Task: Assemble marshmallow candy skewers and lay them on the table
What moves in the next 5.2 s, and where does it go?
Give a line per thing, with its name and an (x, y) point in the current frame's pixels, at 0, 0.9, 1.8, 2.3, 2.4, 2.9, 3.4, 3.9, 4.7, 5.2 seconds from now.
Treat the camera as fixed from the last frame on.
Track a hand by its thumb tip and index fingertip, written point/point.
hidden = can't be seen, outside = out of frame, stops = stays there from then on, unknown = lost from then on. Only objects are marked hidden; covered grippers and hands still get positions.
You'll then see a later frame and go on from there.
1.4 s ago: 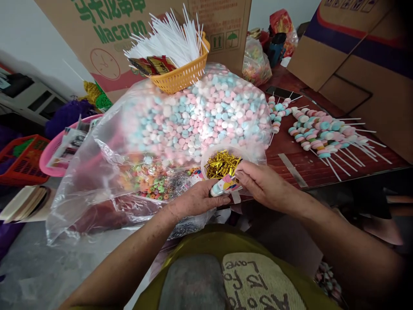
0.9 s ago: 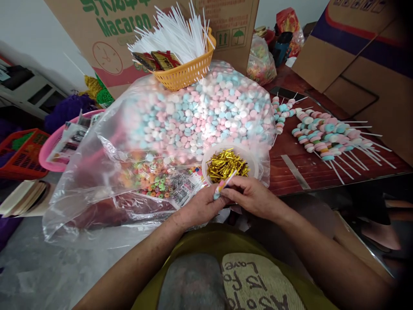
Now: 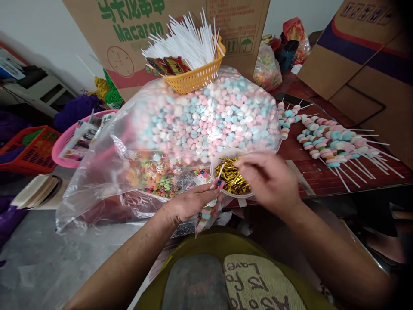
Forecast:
wrapped marshmallow skewer: (208, 209) (204, 193) (220, 194) (220, 188) (219, 190) (219, 190) (207, 197) (199, 202) (202, 190) (206, 185)
gold twist tie: hidden hidden hidden hidden hidden hidden hidden hidden (243, 165) (245, 152)
left hand: (223, 187)/(221, 202) (209, 183)/(207, 186) (233, 174)/(232, 177) (230, 169)/(227, 176) (230, 172)/(228, 181) (225, 177)/(223, 185) (220, 173)/(220, 160) (215, 172)/(215, 158) (215, 169)/(209, 169) (213, 171)/(209, 169)

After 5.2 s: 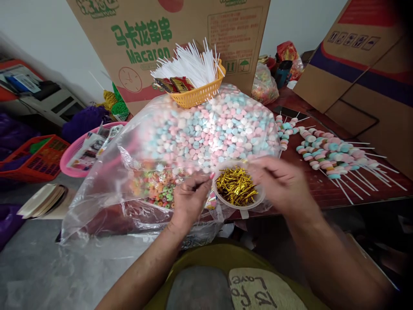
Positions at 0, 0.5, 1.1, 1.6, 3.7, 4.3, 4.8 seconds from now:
wrapped marshmallow skewer: (208, 198) (211, 203) (213, 202) (211, 208) hidden hidden hidden
gold twist tie: (246, 167) (213, 184) (217, 186) (216, 181) hidden hidden hidden
left hand: (215, 184)/(211, 181) (218, 187)/(218, 185) (220, 191)/(213, 177) (217, 181)/(215, 178) (192, 199)/(187, 195) (189, 185)/(192, 190) (194, 189)/(190, 189)
right hand: (241, 174)/(240, 182) (217, 189)/(211, 164) (220, 193)/(212, 192) (216, 185)/(226, 195) unknown

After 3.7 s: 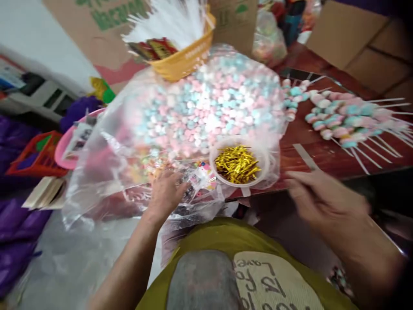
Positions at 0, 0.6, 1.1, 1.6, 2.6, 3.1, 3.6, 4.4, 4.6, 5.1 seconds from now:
marshmallow skewer with yellow and green candy: hidden hidden hidden hidden (313, 109) (333, 109) (275, 164) (251, 180) (249, 177) (260, 170)
clear printed candy wrapper: (194, 183) (192, 178) (196, 181) (210, 178) (233, 147) (232, 146) (236, 163) (242, 181) (242, 177) (239, 174)
left hand: (190, 181)/(185, 178) (185, 167)/(189, 172) (192, 171)/(188, 172) (211, 175)/(213, 176) (223, 158)/(225, 161) (214, 157)/(220, 162) (219, 165)/(223, 169) (251, 198)/(241, 184) (260, 200)/(257, 169) (240, 197)/(238, 192)

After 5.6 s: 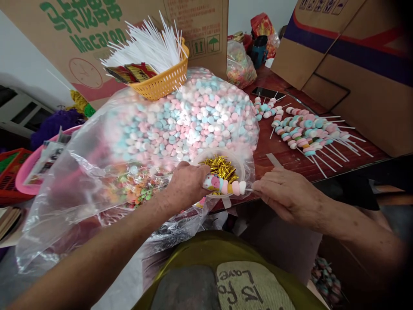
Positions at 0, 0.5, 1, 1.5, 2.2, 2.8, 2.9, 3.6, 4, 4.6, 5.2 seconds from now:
marshmallow skewer with yellow and green candy: (225, 186) (230, 183) (228, 189) (223, 191) (227, 200) (219, 196) (222, 191) (215, 198) (206, 193) (199, 190) (183, 228)
clear printed candy wrapper: (212, 183) (215, 182) (218, 191) (215, 191) (227, 200) (223, 194) (225, 188) (215, 198) (207, 190) (200, 186) (183, 228)
left hand: (211, 189)/(204, 182) (211, 185)/(204, 175) (226, 208)/(214, 192) (220, 209)/(210, 197) (241, 225)/(234, 209) (230, 221)/(228, 213) (233, 215)/(232, 206) (218, 188)/(216, 204) (205, 177)/(209, 170) (205, 190)/(211, 197) (207, 214)/(195, 229)
right hand: (262, 189)/(258, 195) (273, 187)/(272, 193) (267, 183)/(260, 186) (256, 187)/(255, 193) (241, 201)/(238, 205) (246, 194)/(229, 191) (253, 183)/(241, 164) (216, 177)/(211, 183) (207, 190)/(212, 199) (204, 188)/(204, 197) (208, 211)/(195, 203)

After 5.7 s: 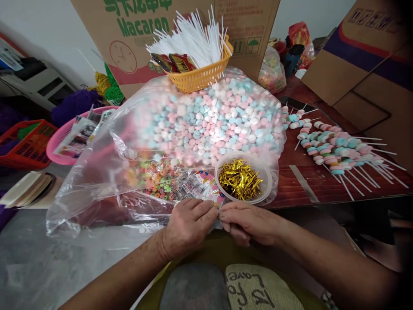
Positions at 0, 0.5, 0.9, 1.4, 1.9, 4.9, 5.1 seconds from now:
marshmallow skewer with yellow and green candy: (218, 215) (190, 209) (211, 193) (223, 197) (223, 200) hidden hidden
clear printed candy wrapper: (218, 215) (190, 209) (211, 193) (223, 197) (223, 200) hidden hidden
clear printed candy wrapper: hidden hidden hidden hidden hidden (204, 187) (224, 184)
gold twist tie: hidden hidden (239, 161) (233, 174) (231, 179) hidden hidden
left hand: (210, 216)/(218, 213) (204, 188)/(202, 194) (223, 175)/(220, 178) (235, 181)/(229, 189) (233, 181)/(229, 198) (205, 179)/(203, 186) (227, 192)/(226, 191)
right hand: (223, 209)/(231, 225) (227, 171)/(224, 177) (243, 166)/(234, 164) (238, 178)/(241, 188) (228, 182)/(237, 190) (265, 202)/(260, 186) (231, 185)/(226, 190)

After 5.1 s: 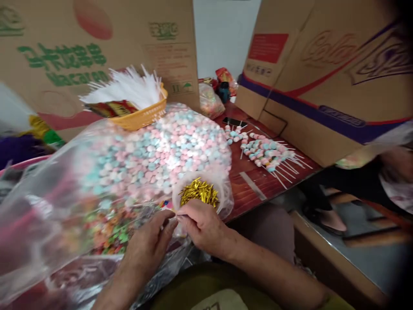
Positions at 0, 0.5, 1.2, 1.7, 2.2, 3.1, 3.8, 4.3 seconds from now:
marshmallow skewer with red and orange candy: (244, 143) (251, 139) (227, 171) (213, 194) (221, 187) (202, 216) (201, 220) (195, 217)
clear printed candy wrapper: (174, 215) (200, 190) (187, 188) (183, 204) (185, 200) (195, 217) (203, 218) (201, 211)
left hand: (179, 222)/(180, 220) (190, 207)/(194, 206) (169, 202)/(175, 200) (163, 215)/(168, 212) (163, 214)/(167, 213) (196, 231)/(188, 225) (214, 228)/(205, 216) unknown
right hand: (178, 215)/(177, 222) (238, 148)/(239, 149) (241, 191)/(240, 193) (254, 186)/(242, 186) (261, 187)/(245, 184) (245, 205)/(228, 208) (223, 216)/(209, 217) (220, 207)/(204, 205)

